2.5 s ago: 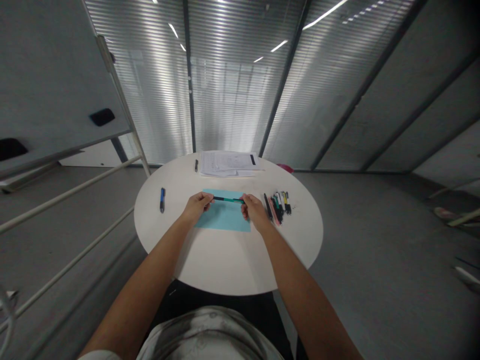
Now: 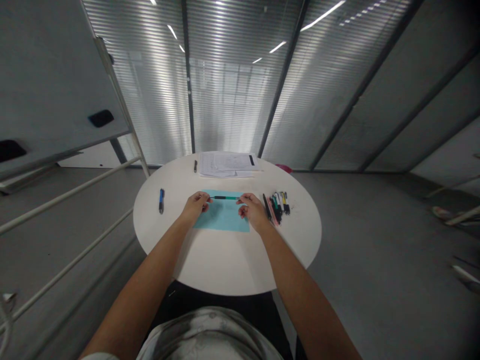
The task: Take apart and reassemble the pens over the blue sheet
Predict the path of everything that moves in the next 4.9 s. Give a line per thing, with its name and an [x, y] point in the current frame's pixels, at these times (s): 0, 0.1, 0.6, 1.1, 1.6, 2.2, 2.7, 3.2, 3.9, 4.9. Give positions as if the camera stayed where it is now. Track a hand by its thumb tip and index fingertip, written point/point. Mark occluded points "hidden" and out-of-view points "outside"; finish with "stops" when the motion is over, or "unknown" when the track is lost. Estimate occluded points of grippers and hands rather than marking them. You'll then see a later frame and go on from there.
green pen barrel with black grip: [229, 198] [229, 198] [231, 196] [234, 196] [236, 194] [238, 197] [235, 200] [244, 201] [247, 197] [238, 199]
left hand: [210, 195]/[208, 198] [209, 195]/[208, 198] [206, 193]/[208, 196] [204, 193]/[206, 195] [199, 193]/[201, 194] [209, 204]/[211, 202] [213, 209]/[215, 209] [214, 209]/[216, 209] [215, 210]/[215, 209] [219, 209]/[221, 206]
right hand: [241, 198]/[243, 198] [241, 199]/[243, 198] [244, 197]/[245, 197] [247, 196]/[248, 196] [250, 196]/[251, 196] [250, 197]/[251, 197] [247, 198]/[248, 197] [254, 196]/[255, 193] [258, 192]/[259, 192] [230, 208]/[229, 205]

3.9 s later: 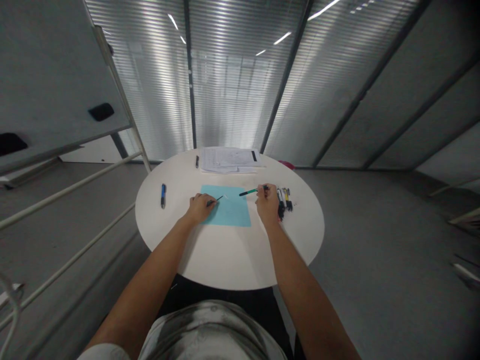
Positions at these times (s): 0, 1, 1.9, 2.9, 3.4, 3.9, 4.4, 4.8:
left hand: [217, 205]/[217, 204] [221, 204]/[223, 201] [220, 208]/[221, 205] [201, 201]/[204, 198] [211, 200]/[213, 200] [215, 202]/[216, 202] [218, 194]/[221, 193] [227, 195]/[228, 194]
right hand: [261, 187]/[261, 187] [232, 204]/[230, 200] [236, 203]/[233, 201] [251, 200]/[249, 202] [243, 202]/[246, 200] [249, 196]/[249, 195] stops

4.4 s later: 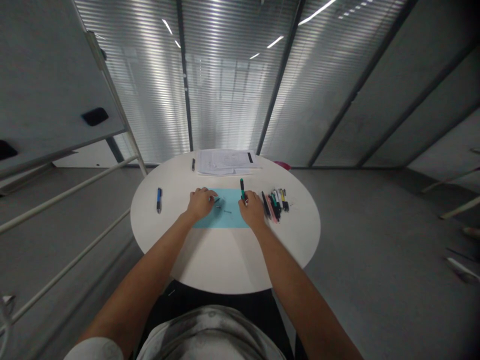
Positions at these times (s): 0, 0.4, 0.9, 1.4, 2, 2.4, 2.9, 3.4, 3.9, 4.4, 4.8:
green pen barrel with black grip: [243, 191] [242, 192] [243, 192] [239, 200] [233, 202] [232, 204] [231, 204] [230, 204] [230, 200] stops
left hand: [213, 198]/[217, 196] [223, 198]/[225, 197] [224, 198]/[225, 200] [217, 188]/[220, 187] [219, 196]/[219, 198] [221, 199]/[219, 200] [219, 198]/[220, 195] [218, 197]/[218, 190] [219, 197]/[216, 187] [220, 199]/[216, 186] [218, 202]/[219, 190]
right hand: [244, 200]/[243, 198] [243, 201]/[242, 200] [244, 202]/[243, 200] [243, 204]/[240, 206] [237, 205]/[237, 209] [237, 206]/[235, 209] [235, 207]/[231, 208] [229, 208]/[229, 211] stops

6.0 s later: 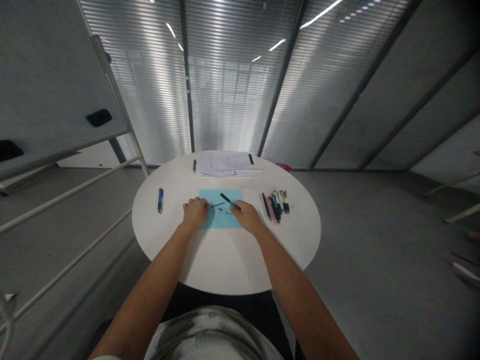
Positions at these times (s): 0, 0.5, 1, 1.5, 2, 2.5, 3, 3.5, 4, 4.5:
thin ink refill: [217, 205] [214, 198] [215, 193] [223, 199] [216, 197] [212, 194] [209, 193] [210, 194] [215, 197] [222, 202]
left hand: [208, 206]/[208, 207] [207, 201]/[209, 202] [209, 194]/[211, 194] [215, 197]/[216, 198] [222, 201]/[223, 201] [215, 193]/[217, 196] [212, 192]/[213, 194] [213, 192]/[213, 195] [221, 199]/[221, 202] [224, 203]/[223, 198]
right hand: [232, 207]/[234, 212] [232, 207]/[234, 212] [237, 205]/[234, 199] [234, 203]/[233, 198] [229, 205]/[227, 207] [231, 204]/[226, 196] [229, 206]/[223, 195] [228, 206]/[222, 198] [227, 207]/[224, 204] [227, 207]/[224, 205]

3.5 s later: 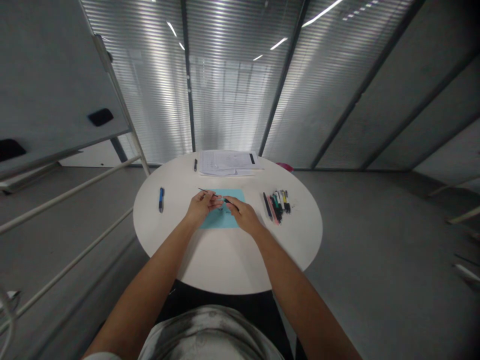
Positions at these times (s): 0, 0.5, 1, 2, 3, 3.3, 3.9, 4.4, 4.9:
thin ink refill: [210, 193] [215, 197] [223, 201] [223, 201] [227, 198] [227, 201] hidden hidden hidden
small metal pen spring: [229, 212] [229, 212] [229, 212] [229, 212] [229, 212] [229, 212] [225, 206] [225, 203] [219, 202]
left hand: [213, 191]/[213, 194] [222, 198]/[221, 201] [224, 202]/[224, 198] [222, 201]/[221, 198] [218, 211]/[219, 209] [214, 208]/[214, 207] [224, 209]/[225, 204] [222, 204]/[222, 205] [217, 200]/[218, 199]
right hand: [228, 205]/[223, 197] [227, 206]/[224, 203] [227, 207]/[225, 204] [227, 207]/[224, 204] [231, 205]/[230, 202] [232, 210]/[232, 208] [230, 208]/[228, 206] [228, 207]/[228, 202] [228, 208]/[229, 201]

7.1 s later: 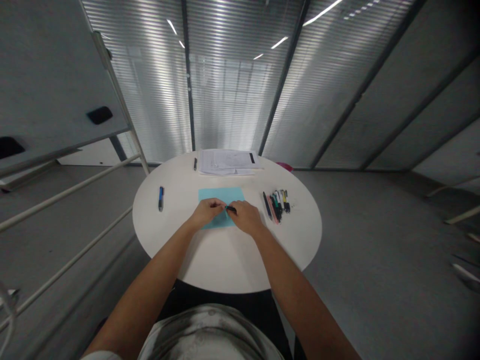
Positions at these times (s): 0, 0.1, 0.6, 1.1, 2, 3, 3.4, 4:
left hand: [225, 207]/[225, 207] [225, 207]/[226, 204] [226, 206]/[225, 203] [224, 203]/[224, 202] [221, 203]/[221, 198] [214, 205]/[214, 204] [219, 201]/[219, 200] [222, 201]/[222, 202]
right hand: [229, 210]/[231, 210] [228, 211]/[229, 209] [229, 210]/[228, 205] [228, 209]/[228, 212] [228, 209]/[228, 212] [230, 207]/[230, 206] [230, 204]/[224, 200] [230, 204]/[223, 201]

